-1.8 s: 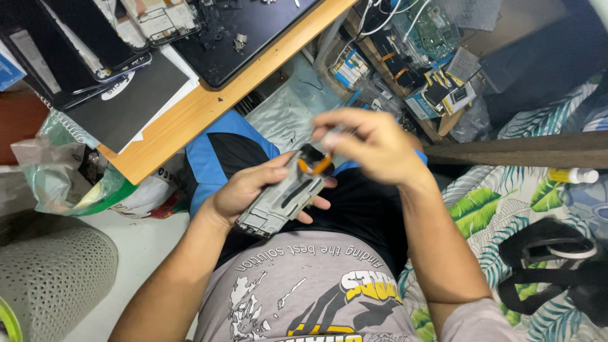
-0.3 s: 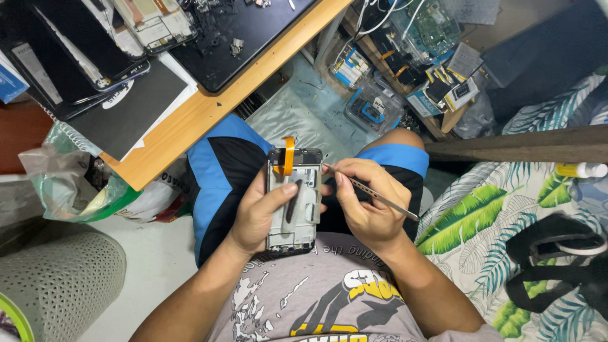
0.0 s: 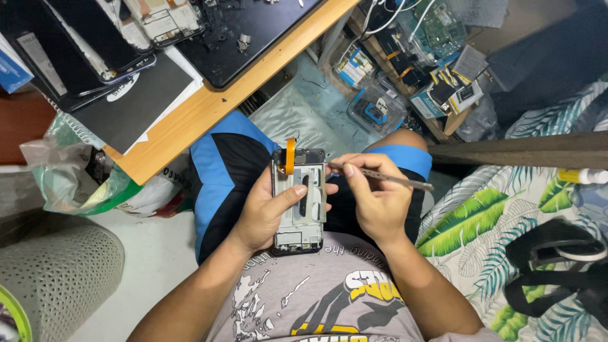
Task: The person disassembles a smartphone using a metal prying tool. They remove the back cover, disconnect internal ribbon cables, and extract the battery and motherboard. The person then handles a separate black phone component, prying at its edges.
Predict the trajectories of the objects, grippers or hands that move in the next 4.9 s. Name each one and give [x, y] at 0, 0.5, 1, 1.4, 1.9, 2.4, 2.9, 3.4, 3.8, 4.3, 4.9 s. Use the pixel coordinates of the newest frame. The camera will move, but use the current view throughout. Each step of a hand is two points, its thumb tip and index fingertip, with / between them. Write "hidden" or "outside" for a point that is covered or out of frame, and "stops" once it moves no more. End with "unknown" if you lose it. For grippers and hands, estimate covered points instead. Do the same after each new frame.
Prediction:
metal prying tool: [382, 177] [379, 166] [383, 179] [392, 182] [393, 185] [373, 183] [390, 166] [389, 183] [384, 187] [381, 190] [363, 215]
green circuit board with orange ribbon cable: [302, 158] [302, 160] [304, 158] [309, 165] [311, 167] [312, 173] [312, 169] stops
left hand: [302, 184]/[311, 163] [304, 187]/[316, 167] [305, 186]/[313, 165] [309, 193]/[320, 169] [309, 196]/[319, 174] [308, 200]/[319, 175] [310, 196]/[319, 166] [309, 193]/[319, 169] [309, 192]/[319, 169] [309, 192]/[317, 171] [310, 197]/[312, 175]
right hand: [350, 167]/[349, 164] [356, 164]/[354, 161] [354, 170]/[354, 167] [363, 173]/[363, 167] [361, 176]/[362, 171] [356, 175]/[357, 172] [362, 164]/[360, 161] [359, 172]/[359, 169] [353, 172]/[353, 168] [350, 173]/[350, 168] [341, 178]/[344, 173]

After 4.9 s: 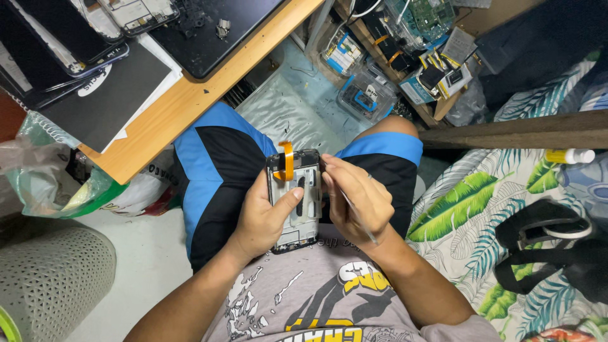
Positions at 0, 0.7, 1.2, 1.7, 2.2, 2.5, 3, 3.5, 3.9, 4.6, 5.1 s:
metal prying tool: [352, 206] [359, 201] [377, 158] [369, 150] [360, 149] [359, 150] [362, 151] [385, 145] [360, 187] [343, 190] [348, 184]
green circuit board with orange ribbon cable: [296, 160] [298, 162] [299, 162] [298, 159] [298, 161] [298, 163] [302, 165] [302, 167] [306, 170] [304, 166] [303, 163]
left hand: [299, 191]/[301, 168] [304, 193]/[303, 172] [303, 189]/[309, 167] [302, 187]/[298, 151] [300, 189]/[287, 145] [302, 188]/[289, 150] [307, 178]/[293, 157] [307, 176]/[294, 155] [310, 179]/[296, 157] [306, 178]/[294, 151] [309, 177]/[295, 151]
right hand: [329, 169]/[332, 165] [330, 170]/[331, 165] [350, 155]/[341, 154] [352, 150]/[341, 151] [349, 148]/[337, 151] [349, 149]/[337, 153] [354, 152]/[343, 155] [368, 148]/[358, 151] [325, 184]/[330, 155] [315, 178]/[318, 157] [315, 169]/[320, 154]

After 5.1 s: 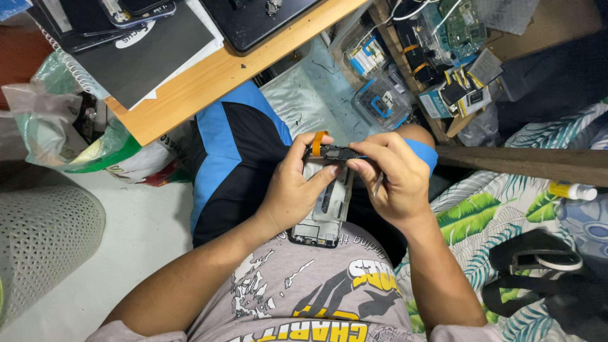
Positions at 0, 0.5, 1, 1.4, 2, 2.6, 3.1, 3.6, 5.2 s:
silver and black phone frame: [323, 200] [324, 197] [309, 197] [306, 194] [307, 181] [308, 151] [299, 142] [270, 113] [37, 114]
metal prying tool: [379, 181] [385, 164] [407, 145] [407, 149] [419, 155] [426, 249] [530, 196] [495, 186] [471, 174]
green circuit board with orange ribbon cable: [334, 153] [336, 137] [342, 128] [345, 129] [353, 123] [376, 180] [462, 150] [430, 149] [403, 145]
left hand: [336, 169]/[326, 141] [339, 165]/[341, 136] [340, 168]/[348, 144] [333, 163]/[343, 142] [318, 154]/[324, 143] [298, 128]/[307, 123] [286, 123]/[288, 106] [245, 95]/[250, 87] [8, 123]/[4, 122]
right hand: [347, 161]/[356, 146] [352, 128]/[363, 123] [364, 111]/[372, 114] [365, 111]/[375, 114] [378, 110]/[386, 114] [393, 180]/[411, 176] [496, 155]/[481, 166] [460, 150]/[447, 165] [435, 144]/[426, 156]

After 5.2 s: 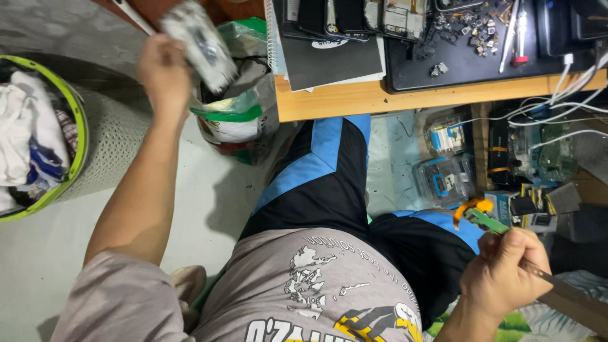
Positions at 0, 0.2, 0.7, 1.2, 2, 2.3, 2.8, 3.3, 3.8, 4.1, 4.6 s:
silver and black phone frame: [199, 48] [243, 72] hidden hidden hidden hidden hidden hidden hidden hidden hidden
metal prying tool: [546, 276] [546, 281] [524, 262] [504, 250] [500, 173] [496, 82] [558, 40] hidden hidden hidden hidden
green circuit board with orange ribbon cable: [485, 220] [477, 221] [463, 209] [455, 196] [420, 170] [406, 177] [399, 191] [412, 168] [440, 173] [463, 179] [457, 191]
left hand: [177, 44]/[176, 42] [223, 64]/[225, 61] unknown
right hand: [520, 234]/[504, 240] [510, 231]/[494, 241] [496, 220]/[481, 223] [486, 210]/[473, 211] [458, 163]/[461, 157] [494, 104]/[495, 97] [561, 54]/[566, 45] [572, 58]/[575, 46] [448, 178]/[446, 172] [474, 185]/[472, 183] [466, 202]/[468, 194]

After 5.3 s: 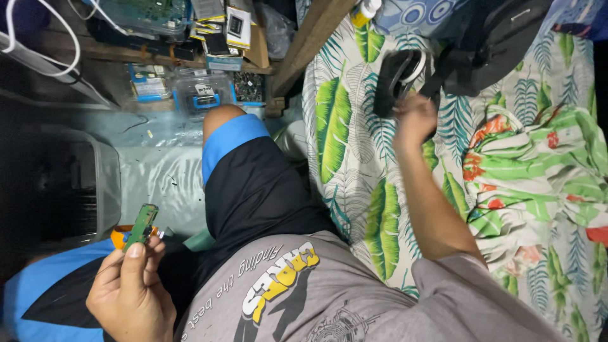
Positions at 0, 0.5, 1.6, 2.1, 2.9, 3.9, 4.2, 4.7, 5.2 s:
green circuit board with orange ribbon cable: [141, 228] [154, 222] [168, 215] [171, 207] [75, 205] [40, 232] [33, 250] [38, 235] [49, 239]
left hand: [135, 246]/[140, 241] [148, 239]/[153, 237] [161, 232]/[162, 225] [163, 225]/[168, 218] [75, 231]/[91, 220] [45, 254]/[40, 240] [44, 260]/[28, 251] [57, 254]/[52, 250] [62, 258]/[63, 255]
right hand: [407, 94]/[404, 99] [408, 97]/[407, 100] [394, 106]/[392, 108] [393, 111]/[392, 114] [107, 220]/[94, 220] [72, 225]/[51, 220] [64, 238]/[45, 237] [60, 232]/[37, 232] [65, 217]/[43, 211]

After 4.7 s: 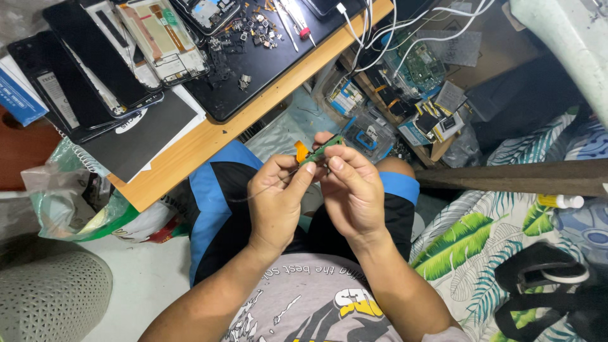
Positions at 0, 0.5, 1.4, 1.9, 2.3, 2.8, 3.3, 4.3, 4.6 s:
green circuit board with orange ribbon cable: [321, 151] [323, 158] [330, 162] [332, 165] [331, 177] [325, 176] [322, 164] [424, 90] hidden
left hand: [311, 168]/[308, 162] [315, 173]/[314, 171] [319, 182]/[317, 177] [321, 184]/[318, 179] [309, 187]/[309, 180] [306, 183]/[306, 174] [312, 169]/[311, 159] [264, 211]/[262, 193] [249, 217]/[240, 205]
right hand: [338, 161]/[330, 151] [346, 157]/[343, 144] [349, 154]/[363, 131] [344, 161]/[356, 150] [348, 177]/[350, 168] [334, 182]/[342, 168] [334, 177]/[334, 171] [423, 97]/[424, 95] [409, 85]/[410, 81]

